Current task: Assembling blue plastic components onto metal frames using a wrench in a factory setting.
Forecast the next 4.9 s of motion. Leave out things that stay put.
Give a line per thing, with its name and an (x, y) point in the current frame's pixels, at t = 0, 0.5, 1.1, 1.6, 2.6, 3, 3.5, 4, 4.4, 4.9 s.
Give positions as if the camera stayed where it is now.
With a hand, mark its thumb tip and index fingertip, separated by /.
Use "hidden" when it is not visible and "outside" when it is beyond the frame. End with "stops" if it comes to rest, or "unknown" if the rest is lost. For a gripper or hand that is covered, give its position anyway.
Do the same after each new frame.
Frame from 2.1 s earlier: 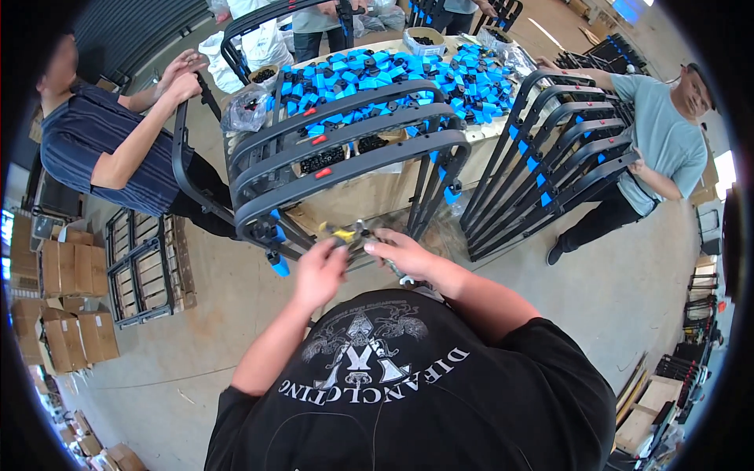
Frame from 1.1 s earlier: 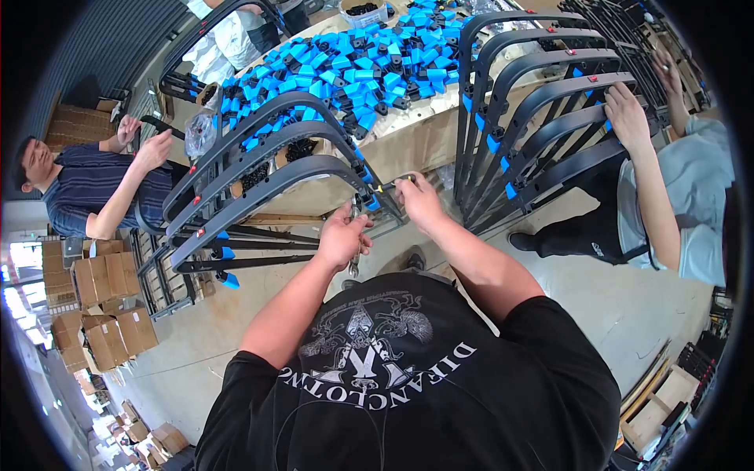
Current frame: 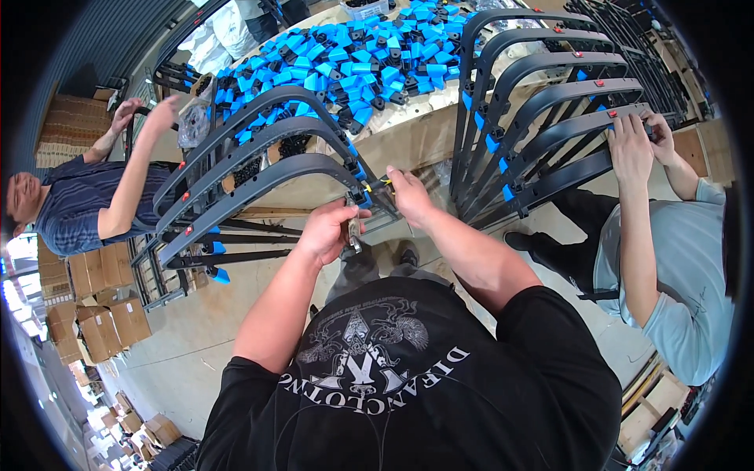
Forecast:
silver ratchet wrench: (353, 230) (365, 232) (365, 238) (362, 230) (365, 226) (366, 223) (369, 235) (363, 222) (369, 232) (370, 227)
left hand: (355, 207)/(364, 207) (367, 222)/(361, 219) (360, 213)/(364, 214) (374, 221)/(379, 226) (370, 226)/(363, 229) (372, 222)/(365, 229) (371, 219)/(371, 228) (373, 222)/(363, 217) (375, 223)/(368, 230) (377, 223)/(359, 215)
right hand: (391, 168)/(383, 179) (392, 167)/(391, 191) (389, 169)/(388, 190) (386, 178)/(391, 188) (376, 191)/(383, 193) (376, 189)/(385, 194) (378, 191)/(392, 190) (374, 194)/(394, 187) (375, 195)/(392, 189) (382, 221)/(404, 204)

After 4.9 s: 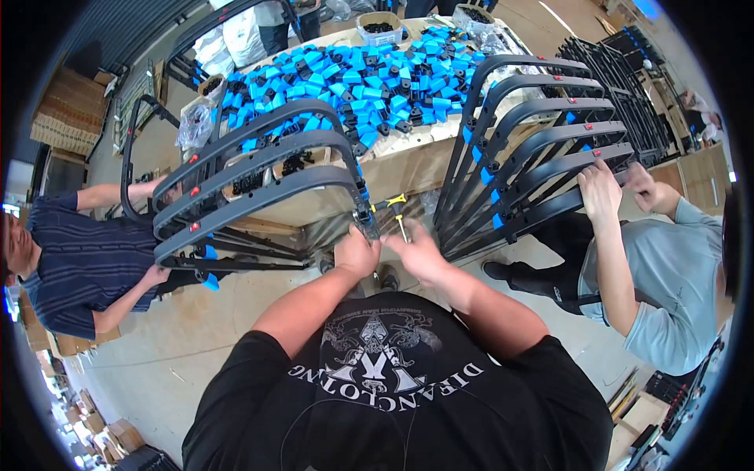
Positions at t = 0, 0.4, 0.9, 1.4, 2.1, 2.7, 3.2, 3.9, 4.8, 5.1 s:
silver ratchet wrench: (368, 245) (344, 253) (319, 239) (330, 242) hidden hidden hidden hidden hidden hidden
yellow and black T-handle hex key: (392, 205) (392, 202) (425, 198) (322, 213) hidden hidden (304, 157) stops
bunch of three black metal frames with blue fittings: (253, 168) (253, 168) (253, 168) (253, 168) (253, 168) (260, 177) (256, 186) (265, 170) (285, 160) (273, 164)
left hand: (375, 241)/(357, 233) (352, 245)/(349, 244) (327, 257)/(323, 245) (314, 275)/(309, 245) (226, 287)/(218, 282) (223, 278)/(223, 285) (225, 279)/(219, 282) (229, 267)/(214, 260) (240, 266)/(233, 259) (281, 287)/(281, 287)
right hand: (384, 239)/(403, 225) (394, 220)/(397, 216) (418, 212)/(420, 218) (317, 224)/(319, 228) (334, 240)/(345, 229) (374, 234)/(389, 241) (370, 229)/(385, 232) (372, 222)/(387, 225) (377, 221)/(391, 225) (370, 214)/(384, 210)

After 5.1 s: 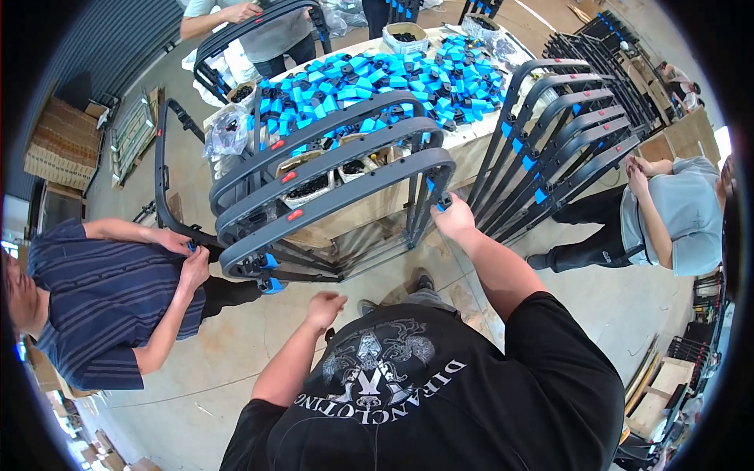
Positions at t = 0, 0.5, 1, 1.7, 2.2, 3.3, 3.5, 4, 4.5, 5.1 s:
silver ratchet wrench: hidden hidden (401, 247) (421, 236) (420, 241) (442, 239) (439, 231) (447, 231) (444, 225) (431, 234)
yellow and black T-handle hex key: (369, 162) (369, 162) (403, 236) (407, 244) (444, 209) (423, 206) stops
bunch of three black metal frames with blue fittings: (330, 167) (314, 171) stops
left hand: (345, 295)/(341, 296) (353, 173)/(356, 173) (395, 275)/(396, 285) (434, 249)/(434, 242) (421, 223)/(418, 220) (454, 226)/(443, 215) (453, 219)/(442, 211) (458, 219)/(451, 212) (457, 214)/(452, 214) (449, 243)/(440, 249)
right hand: (437, 207)/(445, 203) (429, 222)/(442, 226) (441, 231)/(437, 245) (432, 242)/(419, 229) (463, 198)/(460, 203) (456, 188)/(450, 197) (459, 188)/(452, 199) (455, 190)/(449, 199) (452, 188)/(446, 206) (455, 186)/(450, 208)

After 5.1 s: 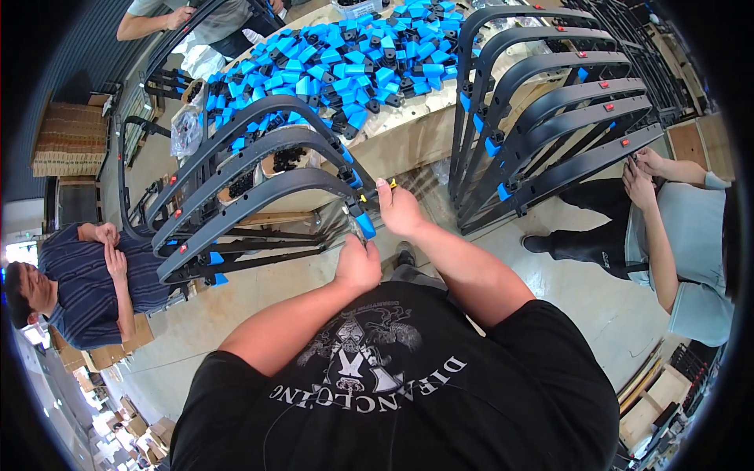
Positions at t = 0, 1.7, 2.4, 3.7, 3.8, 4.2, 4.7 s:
yellow and black T-handle hex key: (379, 191) (295, 149) stops
bunch of three black metal frames with blue fittings: (240, 173) (240, 173) (237, 177) (261, 173) (265, 175) (263, 180) (284, 228)
left hand: (374, 245)/(365, 250) (295, 174)/(296, 174) (298, 308)/(295, 307) (206, 245)/(218, 246) (211, 242)/(225, 244) (200, 238)/(220, 242) (207, 254)/(228, 258)
right hand: (382, 180)/(386, 201) (414, 272)/(426, 258) (361, 225)/(363, 192) (369, 139)/(368, 155) (371, 133)/(369, 153) (361, 130)/(361, 151) (360, 164)/(356, 182)

